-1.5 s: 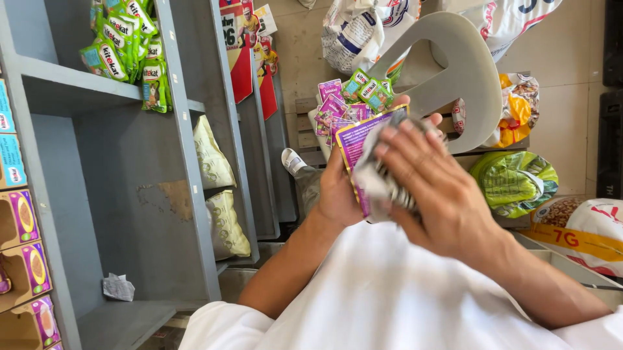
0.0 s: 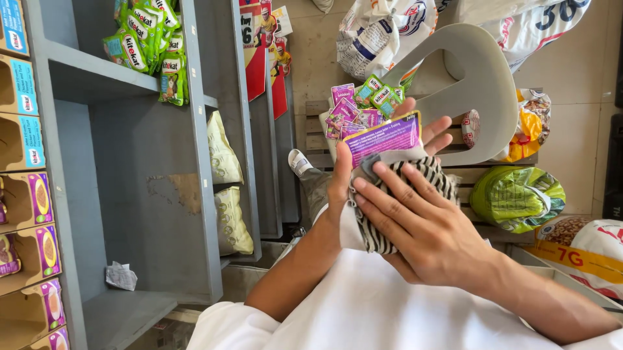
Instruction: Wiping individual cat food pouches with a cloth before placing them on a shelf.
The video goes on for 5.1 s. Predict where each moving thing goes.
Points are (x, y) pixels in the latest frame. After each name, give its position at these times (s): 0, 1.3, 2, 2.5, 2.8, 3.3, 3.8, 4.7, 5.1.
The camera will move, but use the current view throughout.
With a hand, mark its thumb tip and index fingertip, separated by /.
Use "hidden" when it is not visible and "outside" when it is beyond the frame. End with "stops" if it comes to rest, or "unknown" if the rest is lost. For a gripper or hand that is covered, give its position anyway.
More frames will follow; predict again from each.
purple cat food pouch: (387, 154) (380, 148) (378, 145) (371, 144) (355, 149) (352, 148) (361, 140) (396, 127) (398, 120)
zebra-striped cloth: (399, 202) (402, 185) (390, 186) (390, 191) (393, 193) (392, 211) (432, 188) (443, 191) (443, 177)
left hand: (332, 140)/(407, 102) (351, 140)/(400, 113) (314, 135)/(375, 95) (329, 138)/(388, 92) (333, 145)/(367, 87) (315, 142)/(349, 88) (317, 126)/(359, 69) (350, 111)/(396, 60) (355, 100)/(400, 50)
right hand: (383, 228)/(367, 183) (387, 219)/(391, 164) (380, 231)/(369, 180) (376, 232)/(369, 184) (377, 234)/(378, 182) (375, 251)/(366, 198) (402, 235)/(401, 180) (419, 228)/(425, 171) (430, 215)/(431, 161)

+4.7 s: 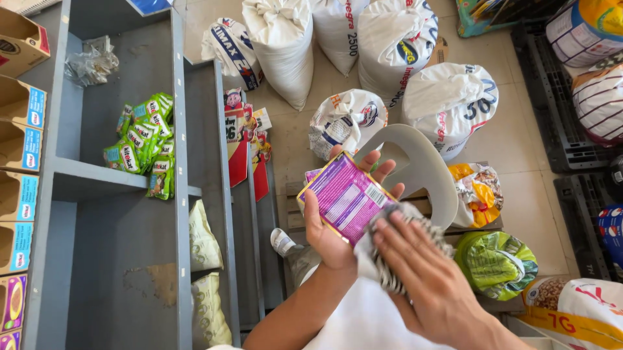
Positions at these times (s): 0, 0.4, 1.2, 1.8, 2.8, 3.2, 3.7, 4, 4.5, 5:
purple cat food pouch: (348, 197) (350, 191) (357, 195) (352, 197) (351, 223) (353, 209) (323, 221) (305, 229) (277, 241) (337, 213)
zebra-striped cloth: (397, 248) (395, 235) (396, 251) (388, 257) (376, 222) (367, 235) (353, 231) (332, 249) (283, 259) (376, 251)
left hand: (308, 188)/(340, 146) (313, 178)/(343, 138) (321, 185)/(353, 144) (313, 185)/(347, 149) (326, 204)/(373, 187) (338, 210)/(377, 180) (325, 221)/(368, 194) (312, 227)/(347, 209) (269, 239)/(292, 208) (308, 218)/(303, 176)
right hand: (385, 284)/(378, 232) (392, 271)/(382, 222) (386, 287)/(380, 238) (385, 294)/(374, 244) (355, 253)/(360, 203) (344, 259)/(345, 218) (337, 263)/(331, 218) (318, 276)/(306, 231) (281, 268)/(262, 227) (356, 253)/(358, 248)

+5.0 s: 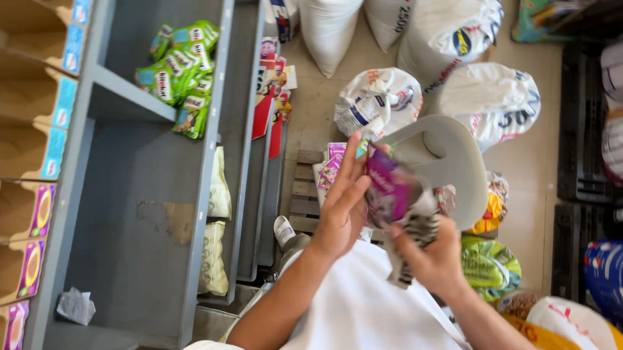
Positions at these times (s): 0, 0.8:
zebra-striped cloth: (415, 233) (345, 197)
left hand: (362, 181)/(361, 136) (322, 206)/(350, 189)
right hand: (392, 230)/(395, 226) (324, 216)/(321, 175)

